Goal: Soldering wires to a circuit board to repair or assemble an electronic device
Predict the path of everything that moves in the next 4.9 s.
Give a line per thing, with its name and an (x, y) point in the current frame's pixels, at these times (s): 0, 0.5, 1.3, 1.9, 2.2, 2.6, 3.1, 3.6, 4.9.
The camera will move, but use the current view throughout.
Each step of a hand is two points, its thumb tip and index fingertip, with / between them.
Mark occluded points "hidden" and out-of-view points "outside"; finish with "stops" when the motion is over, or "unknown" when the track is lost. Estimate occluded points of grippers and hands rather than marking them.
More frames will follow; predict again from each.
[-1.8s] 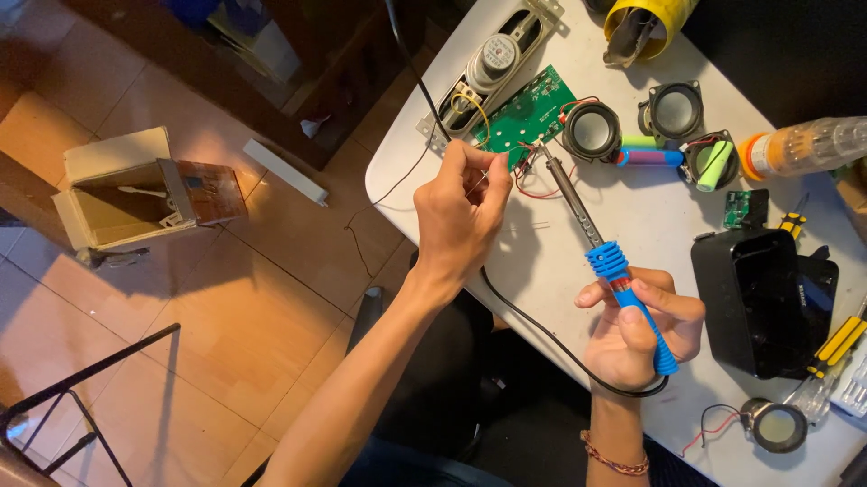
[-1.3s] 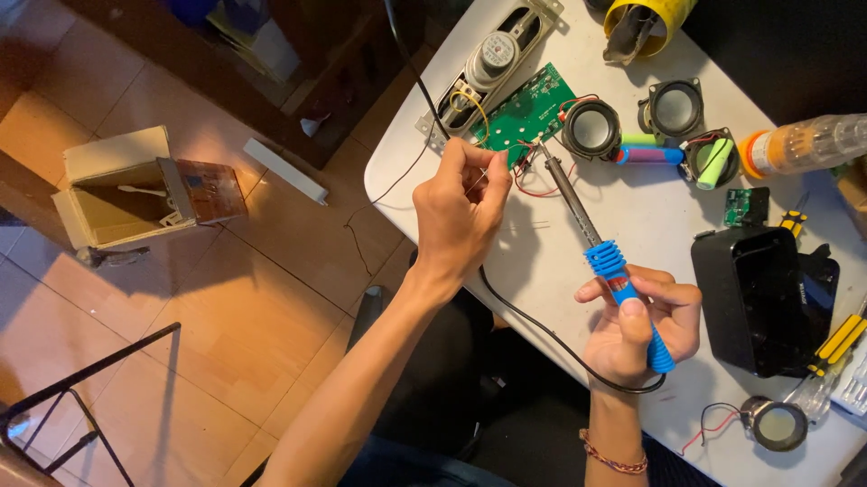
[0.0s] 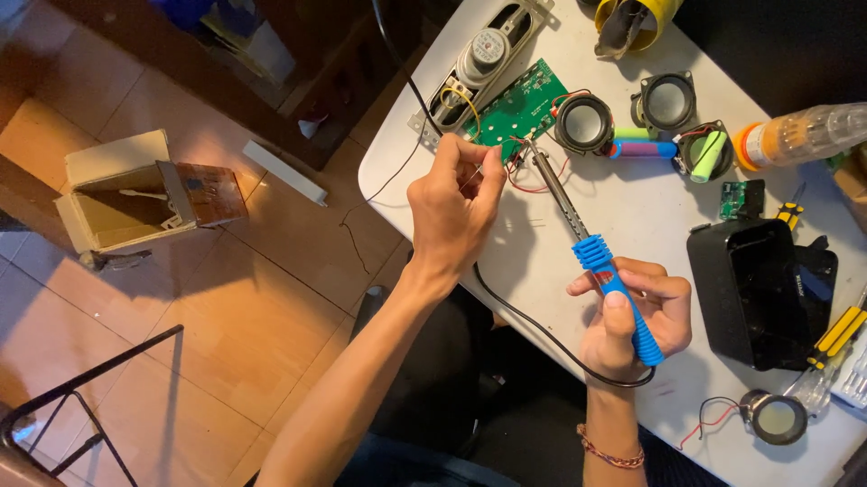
left hand: (495, 154)/(491, 164) (492, 154)/(490, 164) (495, 155)/(490, 164) (496, 155)/(491, 165) (493, 153)/(488, 163) (493, 157)/(483, 168) (481, 159)/(474, 166) stops

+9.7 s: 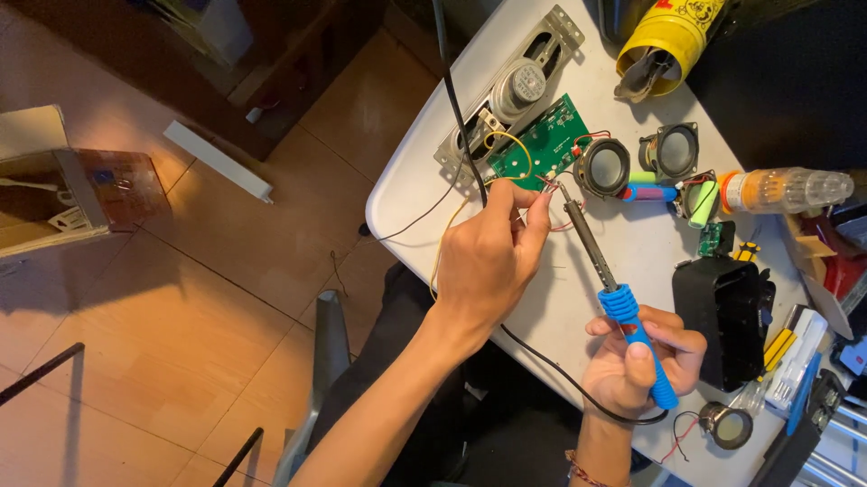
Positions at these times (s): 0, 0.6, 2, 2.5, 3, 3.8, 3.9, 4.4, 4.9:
blue-handled soldering iron: (619, 304) (617, 304) (616, 304) (616, 305) (617, 305) (634, 295) (638, 291) (645, 300) (719, 334)
thin piece of solder wire: (543, 195) (546, 193) (541, 192) (540, 192) (541, 194) (559, 206) (563, 210) (562, 225) (562, 236)
left hand: (542, 203)/(528, 211) (545, 201)/(529, 211) (539, 200)/(526, 210) (539, 201)/(526, 211) (538, 200)/(525, 212) (560, 213)/(548, 212) (563, 218)/(555, 212) (559, 233)/(566, 214) (570, 243)/(555, 240)
right hand: (636, 342)/(649, 334) (634, 344)/(649, 333) (634, 342)/(646, 334) (634, 345)/(647, 334) (637, 345)/(648, 333) (669, 331)/(661, 321) (676, 329)/(665, 318) (695, 333)/(671, 321) (716, 404)/(687, 352)

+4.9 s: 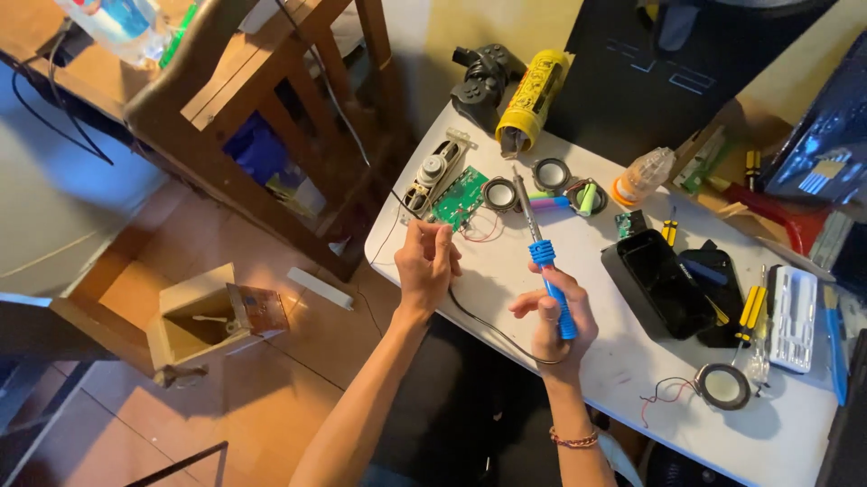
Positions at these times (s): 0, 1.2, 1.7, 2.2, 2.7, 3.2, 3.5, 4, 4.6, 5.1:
blue-handled soldering iron: (542, 253) (516, 278) (516, 272) (503, 276) (499, 276) (497, 277) stops
thin piece of solder wire: (444, 227) (426, 233) (415, 229) (419, 231) (421, 230) stops
left hand: (447, 229)/(446, 232) (424, 235)/(423, 237) (413, 238)/(413, 245) (416, 238)/(416, 243) (418, 239)/(418, 244) (421, 238)/(421, 244) (424, 238)/(423, 245) (427, 235)/(427, 239) stops
right hand: (550, 295)/(544, 278) (544, 285)/(544, 288) (531, 284)/(543, 285) (512, 295)/(528, 288) (508, 294)/(523, 288) (506, 297)/(519, 289) stops

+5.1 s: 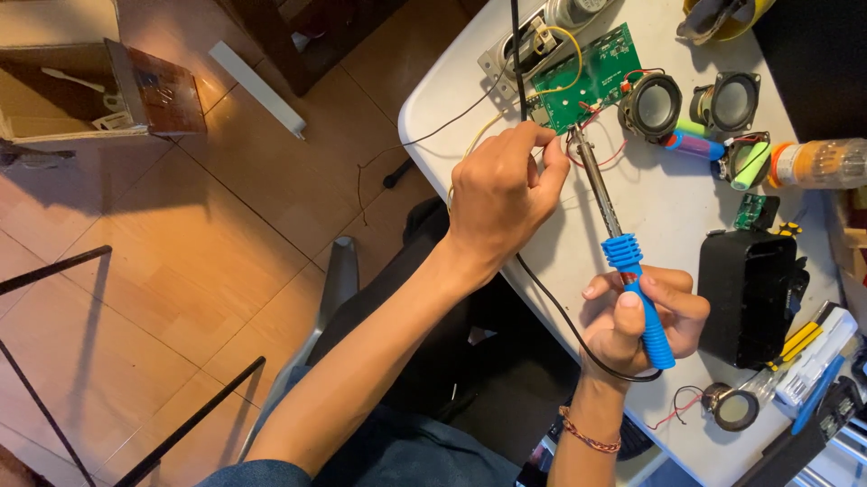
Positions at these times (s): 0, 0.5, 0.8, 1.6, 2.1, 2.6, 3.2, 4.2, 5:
blue-handled soldering iron: (622, 252) (619, 252) (618, 252) (613, 247) (615, 247) (628, 239) (667, 277) (791, 170) outside
thin piece of solder wire: (561, 134) (559, 135) (559, 135) (560, 134) (561, 137) (560, 135) (568, 215) hidden hidden
left hand: (546, 146)/(548, 151) (546, 144)/(547, 142) (545, 144)/(546, 141) (546, 142)/(549, 145) (549, 145)/(552, 146) (552, 145)/(554, 147) (565, 215)/(569, 217) (416, 217)/(393, 251) (583, 156)/(585, 152)
right hand: (628, 291)/(646, 291) (621, 289)/(636, 286) (622, 287)/(637, 285) (618, 285)/(630, 277) (628, 291)/(638, 281) (647, 301)/(650, 286) (681, 406)/(658, 350) (820, 227)/(863, 219) outside

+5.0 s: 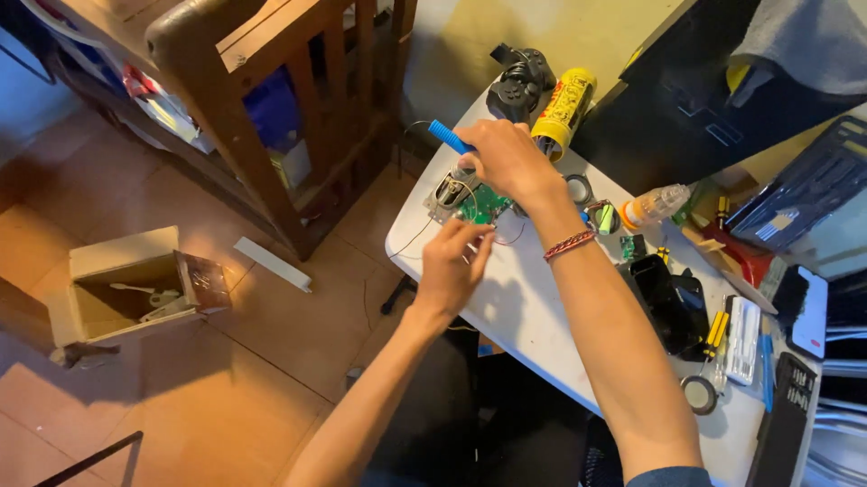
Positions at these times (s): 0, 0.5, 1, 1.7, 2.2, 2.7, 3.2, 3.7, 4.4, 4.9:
green circuit board: (485, 204) (485, 204) (485, 204) (485, 204) (485, 204) (485, 204) (485, 204) (495, 216) (523, 233) (556, 249)
small round black speaker: (532, 202) (532, 202) (532, 202) (532, 202) (532, 202) (536, 203) (541, 207) (538, 208) (561, 245) (607, 275)
left hand: (491, 236)/(492, 234) (516, 250)/(523, 238) (429, 163)/(435, 154) (460, 205)/(475, 196) (510, 259)/(527, 231) (509, 261)/(520, 229) (521, 275)/(540, 259) (510, 256)/(480, 214) (526, 288)/(495, 251) (539, 292)/(533, 275)
right hand: (459, 162)/(455, 144) (447, 147)/(441, 125) (445, 152)/(445, 131) (480, 154)/(483, 130) (543, 261)/(554, 237) (537, 231)/(539, 215) (546, 235)/(546, 230) (543, 230)/(541, 221) (574, 265)/(571, 264) (618, 297)/(618, 293)

